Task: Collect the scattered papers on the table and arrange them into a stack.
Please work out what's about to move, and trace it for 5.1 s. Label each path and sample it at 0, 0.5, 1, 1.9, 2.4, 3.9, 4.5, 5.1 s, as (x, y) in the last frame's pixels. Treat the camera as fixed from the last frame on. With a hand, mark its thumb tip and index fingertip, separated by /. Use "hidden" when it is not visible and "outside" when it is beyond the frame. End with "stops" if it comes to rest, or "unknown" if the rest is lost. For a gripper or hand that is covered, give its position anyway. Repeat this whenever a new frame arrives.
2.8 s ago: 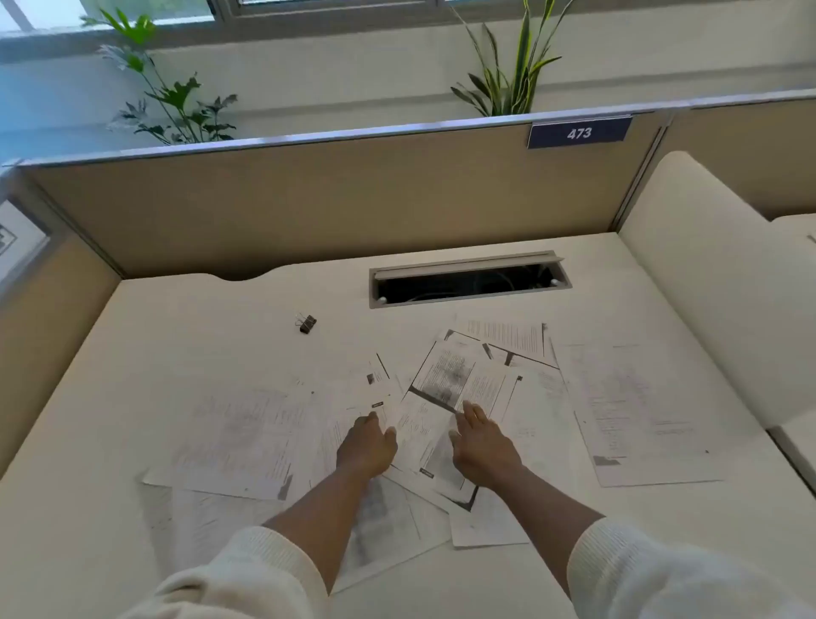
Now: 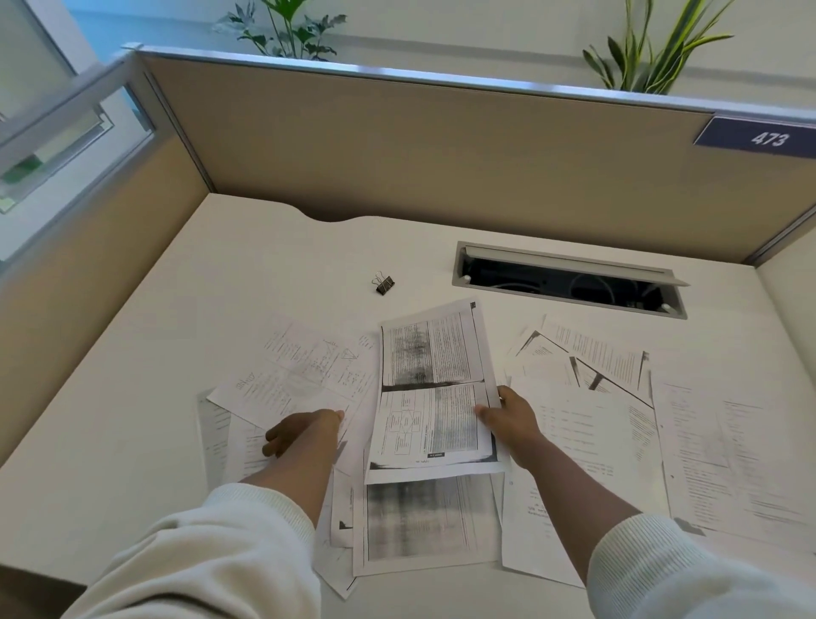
stack of printed papers: (431, 393) (440, 396) (445, 393) (425, 367) (452, 387) (447, 444) (429, 491) (425, 406)
photocopied sheets with dark smudge: (418, 517) (418, 517) (418, 517) (418, 517) (418, 517) (410, 357) (425, 394) (424, 397)
right hand: (479, 407)/(479, 395) (484, 409)/(486, 397) (490, 406)/(492, 395) (475, 384)/(473, 375) (507, 402)/(501, 386) (501, 409)/(494, 402) (482, 392)/(467, 389) (466, 411)/(465, 384)

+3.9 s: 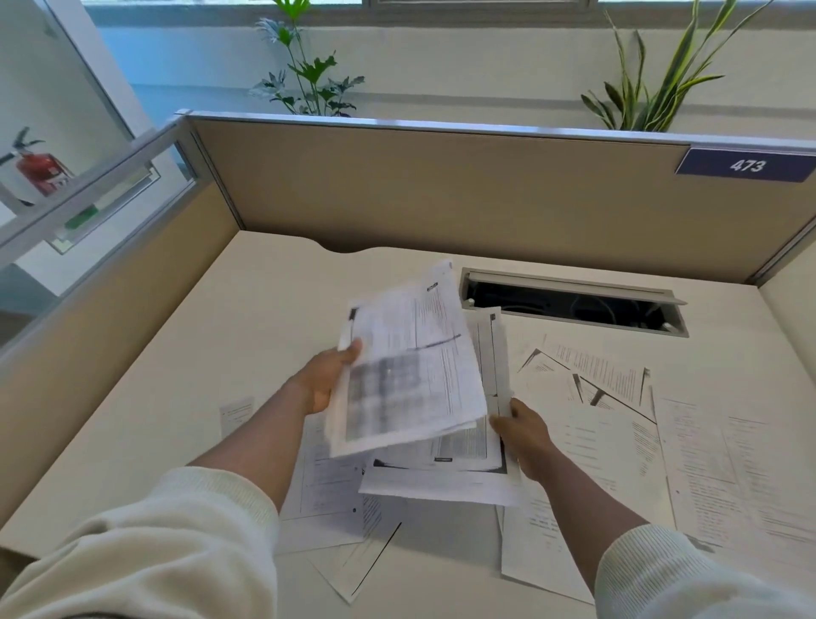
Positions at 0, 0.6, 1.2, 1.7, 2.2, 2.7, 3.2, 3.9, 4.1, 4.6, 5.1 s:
stack of printed papers: (446, 453) (428, 498) (424, 415) (404, 418) (393, 423) (411, 421) (403, 440) (374, 382) (380, 355) (385, 372) (400, 377)
photocopied sheets with dark smudge: (405, 364) (421, 400) (420, 403) (396, 405) (384, 411) (404, 414) (393, 435) hidden hidden hidden hidden
two-column worksheets: (319, 479) (319, 479) (319, 479) (290, 457) (281, 458) (267, 453) (288, 362) (362, 369) (368, 347) (375, 371) (393, 378)
left hand: (362, 336)/(372, 353) (385, 405)/(385, 387) (345, 398)/(329, 396) (296, 440)/(236, 463) (284, 473)/(215, 493) (241, 463)/(233, 472) (260, 374)/(281, 374) (341, 380)/(339, 364) (348, 361)/(342, 340) (360, 369)/(358, 349) (358, 383)/(360, 383)
right hand: (497, 419)/(491, 413) (477, 402)/(464, 399) (463, 420)/(462, 395) (440, 413)/(440, 392) (430, 417)/(429, 398) (450, 423)/(448, 402) (438, 424)/(436, 404) (423, 350)/(409, 358) (409, 363)/(413, 342) (421, 380)/(422, 360) (445, 374)/(438, 366)

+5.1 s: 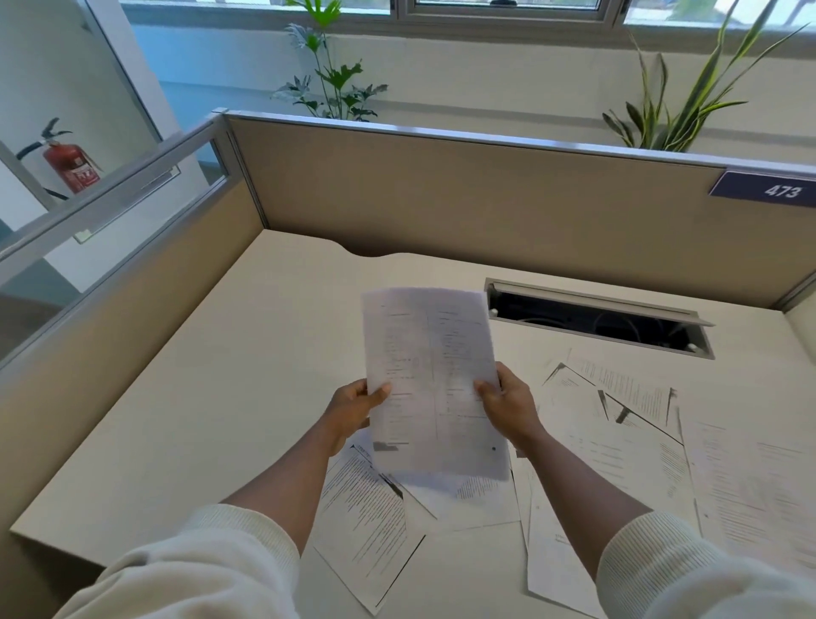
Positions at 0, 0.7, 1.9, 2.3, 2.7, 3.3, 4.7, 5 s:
stack of printed papers: (433, 383) (485, 405) (493, 412) (499, 411) (502, 412) (515, 418) (483, 404) (482, 406)
two-column worksheets: (433, 383) (485, 403) (494, 410) (500, 409) (503, 409) (516, 417) hidden hidden
typed text sheet: (427, 491) (427, 491) (431, 387) (435, 372) (436, 363) (439, 380) (517, 348) (512, 350)
left hand: (390, 386)/(390, 387) (403, 435)/(318, 428) (391, 441)/(356, 425) (410, 426)/(320, 422) (403, 420)/(324, 424) (372, 420)/(361, 421) (425, 360)/(435, 360) (421, 360)/(432, 360)
right hand: (480, 382)/(473, 374) (527, 397)/(521, 385) (538, 405)/(534, 394) (541, 406)/(537, 395) (545, 409)/(542, 399) (563, 420)/(556, 409) (521, 411)/(517, 391) (524, 409)/(521, 393)

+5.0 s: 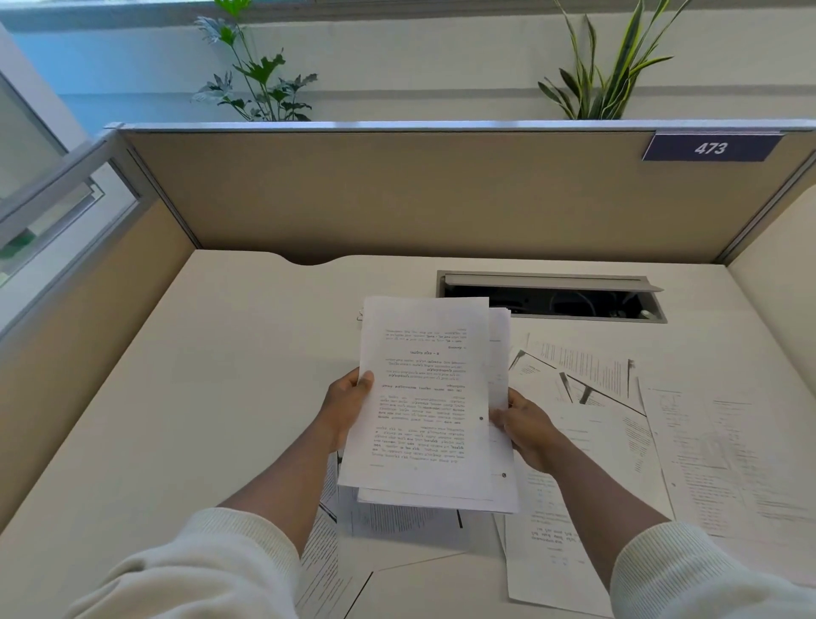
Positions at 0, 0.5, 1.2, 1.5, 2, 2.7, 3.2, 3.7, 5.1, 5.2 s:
stack of printed papers: (440, 415) (469, 437) (439, 443) (436, 418) (430, 399) (462, 413) (466, 417) (468, 416) (478, 419) (476, 420)
typed text sheet: (421, 398) (369, 387) (407, 417) (421, 399) (424, 383) (462, 411) (466, 414) (468, 413) (478, 419) (476, 420)
photocopied sheets with black lines: (395, 530) (395, 530) (395, 530) (395, 530) (395, 530) (395, 530) (384, 458) (364, 480) (342, 450) (334, 411)
left hand: (371, 376)/(383, 374) (347, 330)/(359, 334) (469, 391)/(488, 366) (409, 295)/(392, 276) (398, 343)/(380, 346) (369, 404)/(326, 410) (395, 458)/(324, 446) (359, 461)/(334, 446) (342, 396)/(340, 388) (339, 359)/(352, 357)
right hand: (482, 412)/(479, 394) (508, 427)/(493, 411) (476, 424)/(466, 406) (481, 421)/(472, 399) (484, 401)/(474, 383) (508, 420)/(503, 399) (513, 428)/(507, 406) (515, 424)/(510, 403) (527, 432)/(521, 407) (522, 433)/(517, 409)

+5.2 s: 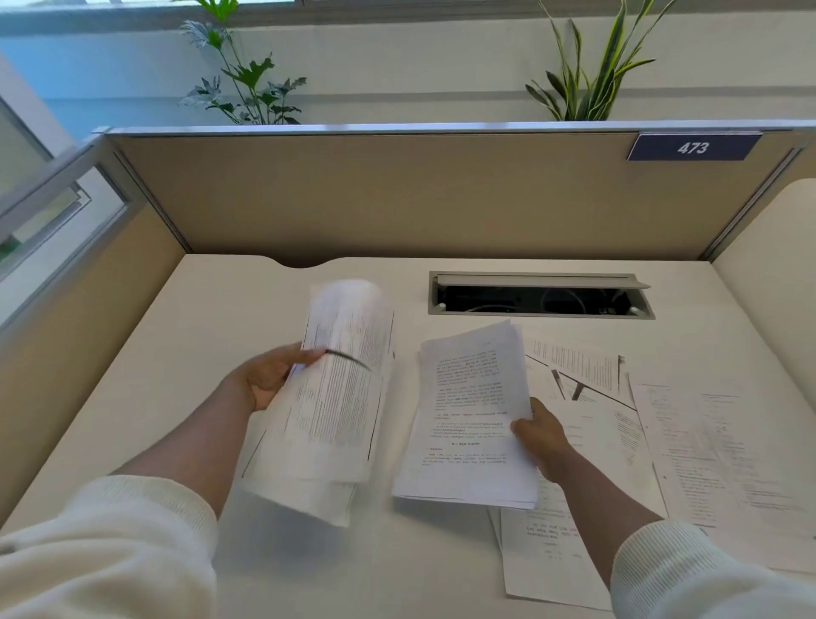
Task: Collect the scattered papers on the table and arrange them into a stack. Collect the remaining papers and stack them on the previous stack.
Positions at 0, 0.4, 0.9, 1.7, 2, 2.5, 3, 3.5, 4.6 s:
stack of printed papers: (469, 417) (483, 417) (420, 406) (411, 357) (408, 355) (407, 355) (408, 367) (410, 408) (438, 444)
photocopied sheets with black lines: (325, 398) (405, 373) (418, 394) (406, 358) (401, 355) (399, 354) (402, 366) (410, 407) (471, 421)
left hand: (332, 359)/(345, 358) (373, 342)/(379, 335) (385, 381)/(382, 371) (387, 351)/(381, 322) (381, 343)/(376, 327) (384, 342)/(383, 327) (388, 378)/(381, 356) (390, 396)/(387, 383) (421, 426)/(419, 416)
right hand: (515, 429)/(509, 406) (480, 410)/(481, 390) (478, 386)/(465, 380) (454, 370)/(453, 346) (453, 361)/(455, 343) (437, 355)/(441, 337) (447, 382)/(445, 359) (460, 404)/(473, 390) (575, 452)/(606, 447)

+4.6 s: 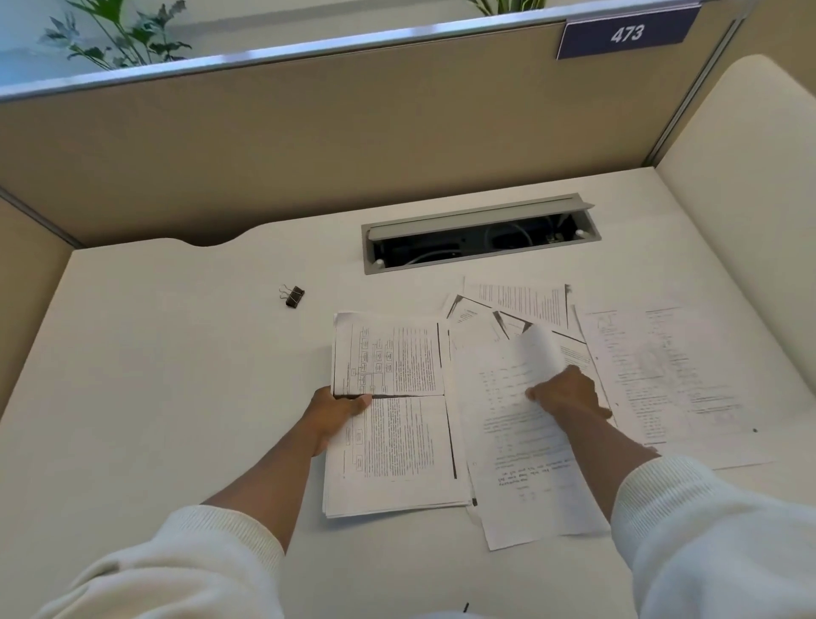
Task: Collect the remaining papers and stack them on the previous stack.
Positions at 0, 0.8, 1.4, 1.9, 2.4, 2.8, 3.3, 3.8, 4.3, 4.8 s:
stack of printed papers: (393, 415) (361, 418) (346, 429) (337, 434) (369, 428) (380, 418) (382, 423) (381, 424) (374, 425) (369, 426)
photocopied sheets with black lines: (393, 415) (361, 418) (346, 429) (337, 434) hidden hidden hidden hidden hidden hidden
sparsely printed sheets: (525, 434) (493, 413) (473, 381) (435, 364) (400, 401) (377, 415) (381, 422) (383, 420) (376, 420) (371, 422)
densely printed bordered sheets: (529, 316) (529, 316) (529, 316) (529, 316) (529, 316) (529, 316) (509, 365) (509, 360) (494, 369) (490, 383)
left hand: (371, 400)/(369, 390) (339, 409)/(336, 398) (324, 418)/(322, 406) (344, 406)/(342, 392) (342, 394)/(345, 395) (361, 402)/(356, 398) (357, 405)/(350, 405) (357, 406)/(349, 406) (350, 407)/(341, 409) (346, 410)/(337, 412)
right hand: (531, 396)/(561, 385) (495, 366)/(510, 357) (507, 344)/(513, 337) (481, 342)/(481, 342) (441, 379)/(444, 385) (420, 383)/(436, 404) (492, 363)/(502, 340) (501, 372)/(530, 330) (483, 377)/(522, 341) (492, 369)/(512, 344)

